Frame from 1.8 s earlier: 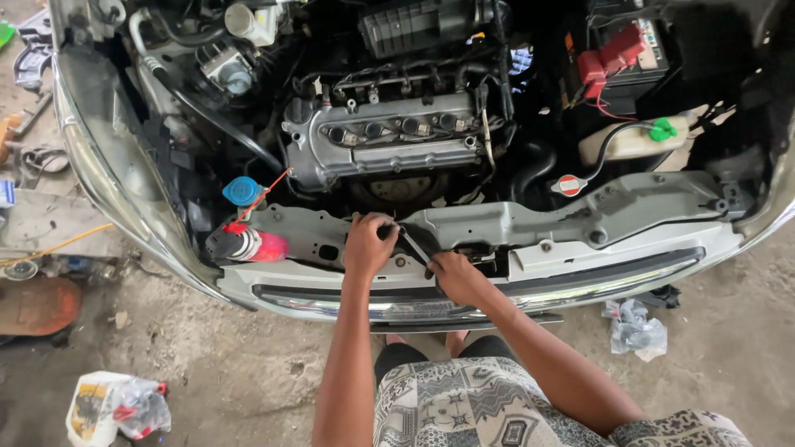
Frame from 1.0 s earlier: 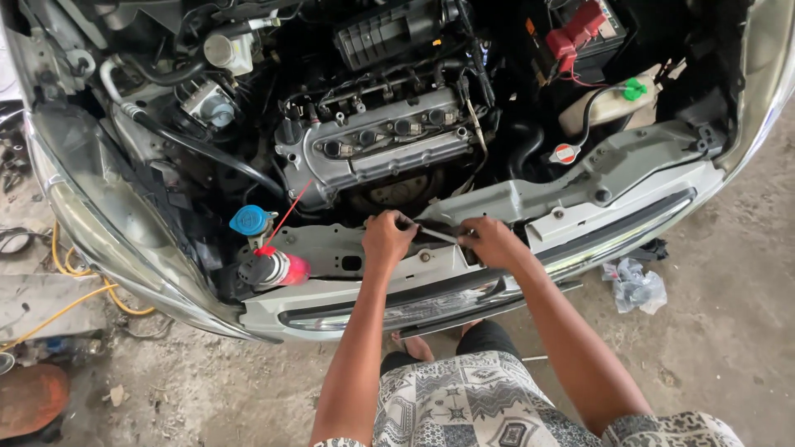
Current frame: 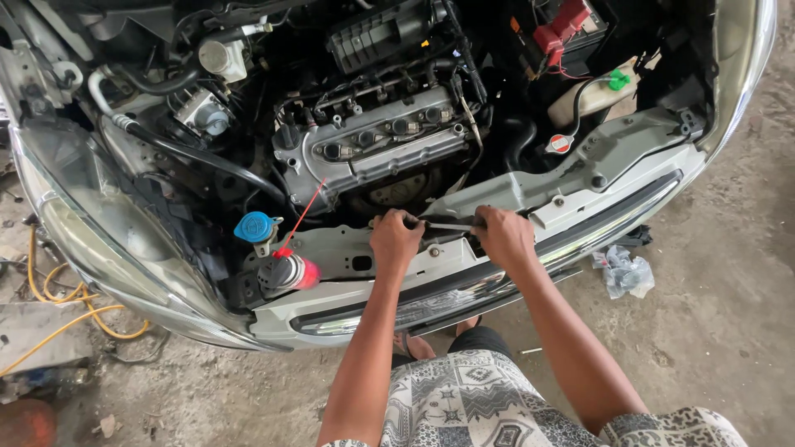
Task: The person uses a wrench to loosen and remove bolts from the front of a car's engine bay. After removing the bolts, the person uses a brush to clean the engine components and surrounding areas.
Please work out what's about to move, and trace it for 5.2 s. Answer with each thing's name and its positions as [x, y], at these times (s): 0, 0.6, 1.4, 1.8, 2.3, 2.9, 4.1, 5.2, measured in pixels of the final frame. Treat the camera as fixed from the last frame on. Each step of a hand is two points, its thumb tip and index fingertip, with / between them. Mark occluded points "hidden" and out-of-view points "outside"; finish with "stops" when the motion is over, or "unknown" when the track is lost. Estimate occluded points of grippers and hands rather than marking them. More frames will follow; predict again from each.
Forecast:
silver ring wrench: [457, 227] [466, 232] [465, 229] [468, 236] [582, 223] [653, 215] [613, 203] [624, 196]
dark strip of abrasive cloth: [422, 221] [431, 216] [432, 217] [441, 216] [456, 219] [596, 192] [602, 188] [590, 186]
left hand: [420, 221]/[412, 228] [433, 215]/[428, 216] [433, 216]/[429, 219] [440, 214]/[429, 213] [463, 214]/[455, 212] [586, 195]/[580, 192] [592, 191]/[589, 189] [584, 190]/[578, 196]
right hand: [476, 232]/[478, 225] [480, 237]/[483, 232] [480, 234]/[480, 235] [478, 250]/[471, 254] [591, 237]/[582, 236] [670, 223]/[660, 230] [628, 208]/[616, 205] [644, 205]/[647, 207]

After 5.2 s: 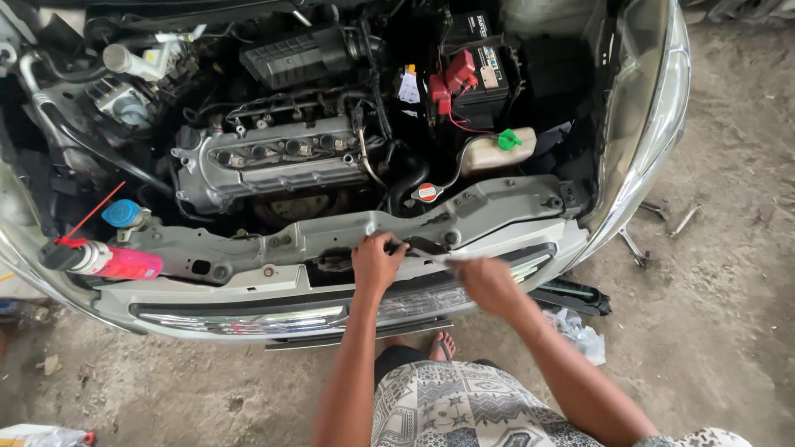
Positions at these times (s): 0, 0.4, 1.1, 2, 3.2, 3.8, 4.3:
silver ring wrench: [440, 261] [445, 262] [430, 280] [444, 265] [418, 291] [444, 271] [450, 256]
right hand: [455, 275]/[459, 277] [460, 281]/[458, 271] [446, 316]/[438, 304] [460, 282]/[463, 281] [421, 331]/[419, 299] [461, 287]/[455, 282] [467, 264]/[472, 252]

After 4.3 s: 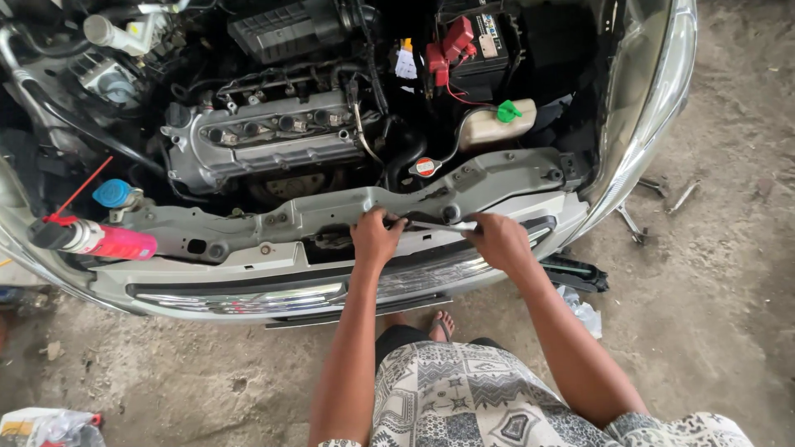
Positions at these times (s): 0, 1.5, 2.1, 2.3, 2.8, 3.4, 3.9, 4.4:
silver ring wrench: [447, 228] [427, 253] [421, 263] [448, 228] [445, 235] [417, 261] [411, 263] [490, 234]
dark strip of abrasive cloth: [414, 217] [413, 220] [413, 222] [413, 218] [416, 220] [411, 220] [410, 215] [434, 202]
left hand: [405, 220]/[397, 223] [405, 222]/[397, 224] [404, 223]/[395, 225] [403, 221]/[396, 224] [406, 223]/[397, 225] [405, 221]/[397, 223] [402, 222]/[394, 222] [429, 208]/[424, 200]
right hand: [465, 235]/[469, 223] [444, 276]/[448, 277] [430, 293]/[438, 288] [464, 241]/[469, 240] [457, 253]/[463, 256] [430, 285]/[432, 290] [419, 290]/[427, 292] [503, 244]/[500, 251]

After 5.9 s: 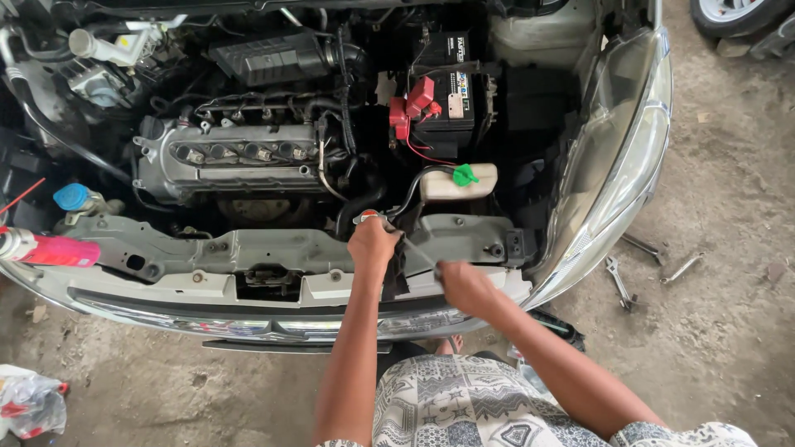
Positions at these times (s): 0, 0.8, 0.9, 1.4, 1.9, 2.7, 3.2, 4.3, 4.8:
silver ring wrench: [426, 258] [431, 254] [428, 257] [440, 250] [442, 235] [437, 261] [447, 254] [472, 249] [462, 252]
dark strip of abrasive cloth: [397, 248] [400, 250] [399, 252] [399, 253] [395, 258] [398, 259] [409, 251] stops
left hand: [399, 235]/[392, 232] [397, 232]/[389, 231] [398, 233]/[390, 231] [397, 233]/[389, 233] [395, 232]/[388, 232] [400, 232]/[395, 230] [409, 230]/[406, 226] [418, 233]/[412, 227] [465, 269]/[467, 262]
right hand: [441, 283]/[448, 283] [446, 274]/[440, 263] [445, 285]/[440, 274] [460, 265]/[459, 263] [468, 245]/[472, 247] [451, 277]/[444, 267] [465, 261]/[458, 258] [490, 259]/[486, 244] [460, 237]/[462, 244]

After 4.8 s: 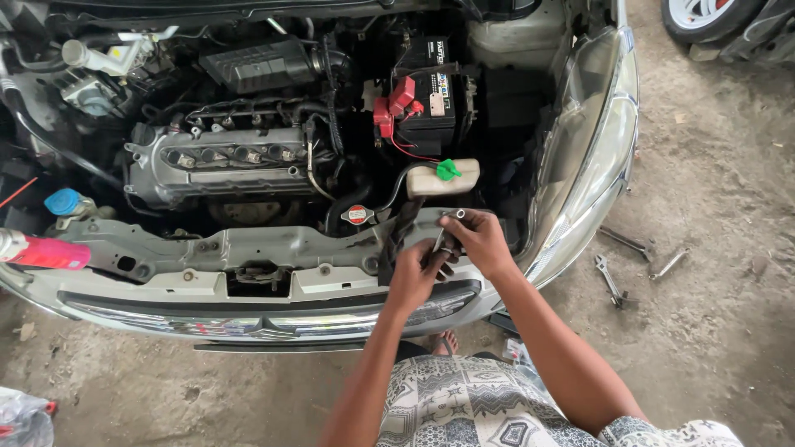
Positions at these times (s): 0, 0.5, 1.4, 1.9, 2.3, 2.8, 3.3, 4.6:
silver ring wrench: [445, 236] [413, 223] [434, 236] [432, 231] [431, 236] [487, 235] [466, 249] [73, 398]
dark strip of abrasive cloth: [397, 236] [403, 246] [400, 245] [399, 242] [399, 244] [439, 217] [449, 220] [183, 365]
left hand: [448, 251]/[450, 245] [421, 235]/[425, 228] [398, 225]/[398, 221] [398, 222]/[394, 220] [397, 222]/[393, 220] [436, 218]/[438, 211] [436, 222]/[428, 213] [70, 416]/[96, 398]
right hand: [442, 221]/[446, 229] [435, 250]/[440, 250] [451, 245]/[447, 245] [450, 244]/[446, 242] [448, 252]/[447, 256] [498, 251]/[490, 248] [479, 271]/[470, 265] [173, 335]/[167, 336]

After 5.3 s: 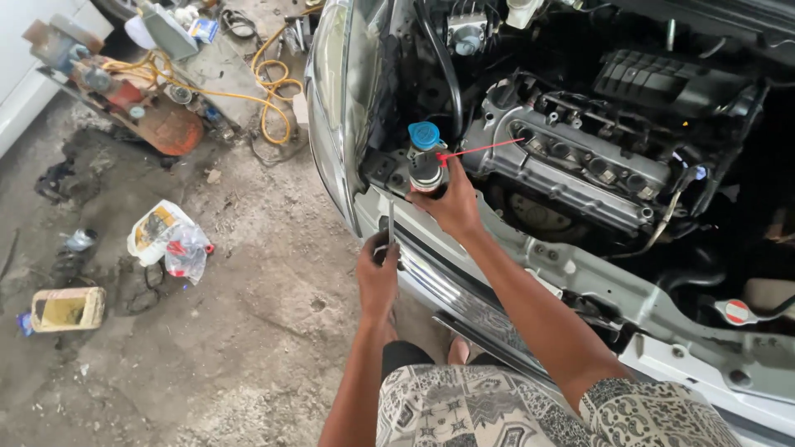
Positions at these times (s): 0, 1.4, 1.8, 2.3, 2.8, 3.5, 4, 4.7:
silver ring wrench: [391, 233] outside outside outside outside outside outside hidden
dark strip of abrasive cloth: [380, 250] outside outside outside outside outside outside hidden
red spray can with straw: [429, 176] outside outside outside outside outside outside outside
left hand: [391, 244]/[389, 232] outside outside outside outside outside outside unknown
right hand: [406, 195]/[436, 157] outside outside outside outside outside outside unknown

